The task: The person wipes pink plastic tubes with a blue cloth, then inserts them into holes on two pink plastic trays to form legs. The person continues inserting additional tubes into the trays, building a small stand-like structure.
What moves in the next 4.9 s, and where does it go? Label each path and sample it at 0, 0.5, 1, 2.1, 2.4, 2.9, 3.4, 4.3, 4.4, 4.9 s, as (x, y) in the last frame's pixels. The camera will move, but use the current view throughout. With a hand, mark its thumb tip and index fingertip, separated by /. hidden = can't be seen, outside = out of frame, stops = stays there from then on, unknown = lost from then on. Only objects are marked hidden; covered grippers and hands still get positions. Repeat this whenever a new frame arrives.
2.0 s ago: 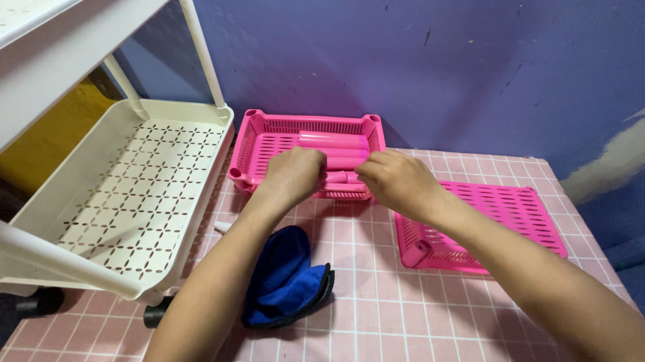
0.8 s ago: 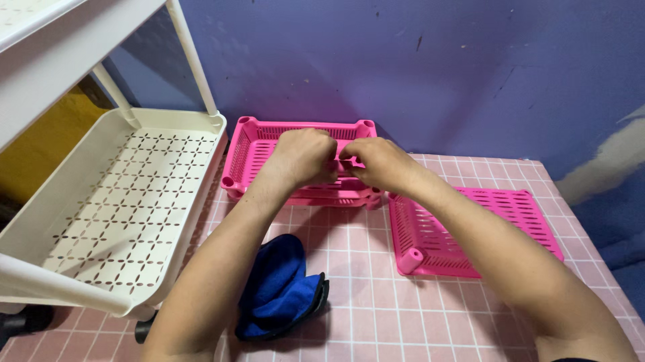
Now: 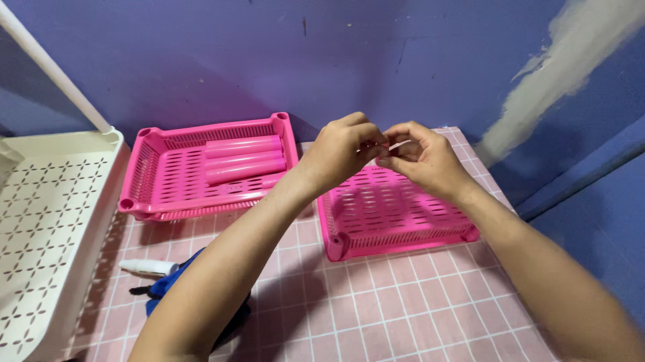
short pink plastic foot: (384, 148) (451, 150) (440, 155) (444, 155) (443, 156) (446, 156) (444, 155) (437, 160) stops
left hand: (380, 149)/(382, 142) (425, 216)/(413, 160) (418, 232)/(404, 169) (430, 172)/(440, 152) (428, 173)/(440, 152) (427, 175)/(443, 151) (430, 169)/(442, 145) (228, 181)/(232, 170) (226, 183)/(227, 177) (257, 184)/(264, 181)
right hand: (383, 161)/(383, 139) (453, 157)/(453, 138) (444, 162)/(441, 146) (441, 165)/(440, 153) (440, 165)/(440, 155) (440, 165)/(442, 155) (455, 168)/(447, 142) (333, 164)/(322, 143) (319, 166)/(308, 148) (301, 186)/(294, 175)

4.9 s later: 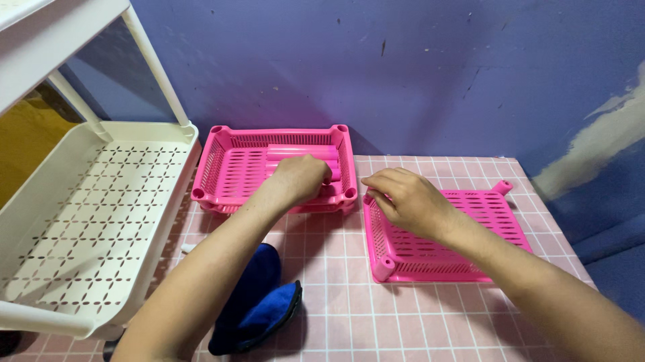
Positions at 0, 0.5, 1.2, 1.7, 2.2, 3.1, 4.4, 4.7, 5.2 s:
pink slotted plastic tray: (447, 232) (447, 232) (447, 232) (450, 228) (445, 202) (435, 195) stops
short pink plastic foot: (502, 188) (502, 188) (502, 188) (502, 188) (504, 166) (487, 158) stops
short pink plastic foot: (328, 187) (338, 172) (447, 211) (513, 211) (502, 190) (519, 211) (508, 219) (519, 223) (513, 222)
left hand: (319, 185)/(325, 183) (337, 177)/(333, 169) (462, 219)/(446, 209) (404, 223)/(380, 232) (411, 191)/(385, 202) (416, 232)/(416, 200) (497, 240)/(512, 214) (500, 236)/(526, 216) (504, 238)/(514, 215)
right hand: (371, 195)/(365, 182) (385, 189)/(379, 174) (452, 222)/(452, 199) (510, 218)/(510, 213) (501, 196)/(499, 192) (518, 218)/(525, 197) (504, 229)/(511, 211) (507, 233)/(512, 219) (503, 233)/(507, 221)

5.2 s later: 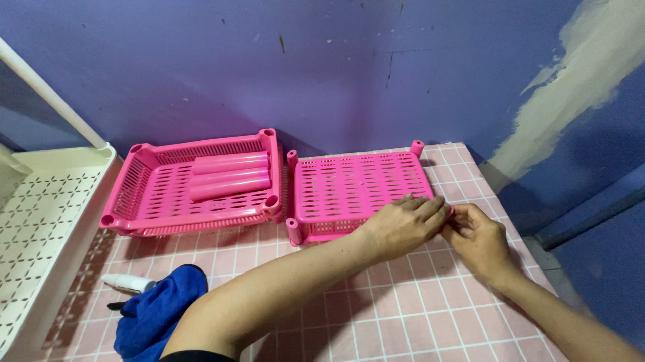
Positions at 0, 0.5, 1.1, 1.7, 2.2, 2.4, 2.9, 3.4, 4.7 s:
pink slotted plastic tray: (363, 191) (362, 192) (364, 191) (367, 187) (385, 176) (387, 179) (376, 186) (371, 192) (356, 196)
short pink plastic foot: (450, 212) (448, 212) (444, 213) (455, 193) (480, 129) (471, 116) hidden hidden hidden
left hand: (436, 231)/(444, 206) (428, 233)/(442, 210) (342, 227)/(347, 205) (299, 249)/(286, 209) (293, 190)/(277, 144) (296, 158)/(283, 131) (296, 143)/(286, 143) (297, 148)/(282, 154) (219, 178)/(224, 163)
right hand: (443, 224)/(447, 211) (440, 225)/(446, 213) (436, 229)/(444, 209) (452, 208)/(453, 191) (487, 169)/(493, 135) (487, 153)/(497, 123) (445, 146)/(445, 137) (432, 155)/(431, 149) (379, 156)/(380, 142)

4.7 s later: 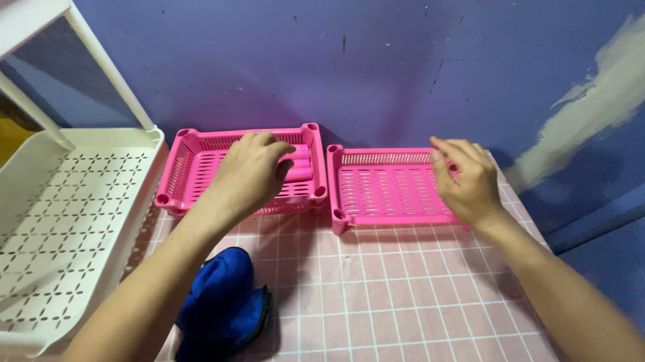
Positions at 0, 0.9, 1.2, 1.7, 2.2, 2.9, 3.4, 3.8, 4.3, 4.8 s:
long pink plastic tube: (290, 175) (265, 180) (264, 168) (320, 132) (345, 111) (339, 114) stops
left hand: (286, 163)/(291, 149) (255, 177)/(255, 175) (256, 177)/(255, 160) (330, 125)/(316, 107) (343, 118)/(343, 85) (339, 116)/(344, 83) (331, 116)/(335, 85) (328, 124)/(337, 88) (323, 125)/(339, 90) (328, 122)/(337, 87)
right hand: (435, 155)/(435, 142) (318, 210)/(313, 195) (329, 185)/(322, 169) (324, 148)/(331, 134) (341, 134)/(340, 126) (340, 136)/(339, 123) (337, 139)/(338, 127) stops

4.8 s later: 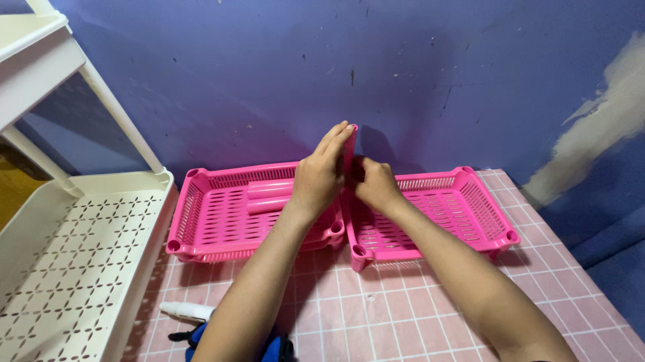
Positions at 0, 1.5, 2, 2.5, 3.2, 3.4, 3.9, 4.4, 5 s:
pink slotted plastic tray: (427, 217) (422, 232) (422, 232) (422, 232) (422, 232) (422, 232) (423, 225) stops
long pink plastic tube: (273, 204) (310, 214) (366, 226) (357, 220) (366, 226) (367, 231) (364, 233) (364, 231) (359, 228)
left hand: (340, 159)/(349, 125) (283, 207)/(288, 195) (358, 232)/(377, 213) (338, 212)/(359, 182) (354, 231)/(370, 197) (356, 237)/(373, 207) (353, 236)/(370, 211) (352, 237)/(369, 210) (323, 214)/(336, 175)
right hand: (350, 175)/(348, 161) (328, 228)/(325, 203) (370, 238)/(366, 228) (362, 236)/(358, 225) (363, 245)/(363, 233) (361, 250)/(362, 237) (360, 251)/(363, 237) (362, 251)/(362, 239) (361, 249)/(378, 218)

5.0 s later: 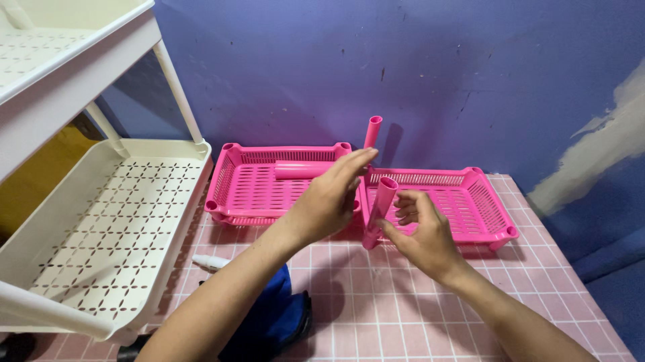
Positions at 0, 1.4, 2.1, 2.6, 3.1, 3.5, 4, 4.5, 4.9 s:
pink slotted plastic tray: (438, 207) (438, 207) (438, 207) (438, 207) (438, 207) (425, 213) (423, 213) (429, 211) (430, 210)
long pink plastic tube: (304, 172) (310, 168) (405, 173) (485, 189) (522, 174) (515, 156) (513, 154) (505, 147) (505, 144)
left hand: (353, 186)/(371, 151) (287, 182)/(286, 176) (370, 201)/(378, 166) (466, 204)/(464, 172) (477, 220)/(469, 205) (462, 191)/(465, 179) (464, 186)/(469, 176) stops
right hand: (380, 224)/(398, 199) (330, 229)/(322, 214) (413, 185)/(404, 163) (491, 196)/(493, 176) (511, 187)/(517, 181) (505, 165)/(506, 159) (503, 163)/(502, 158) (496, 158)/(498, 151) (494, 155)/(500, 151)

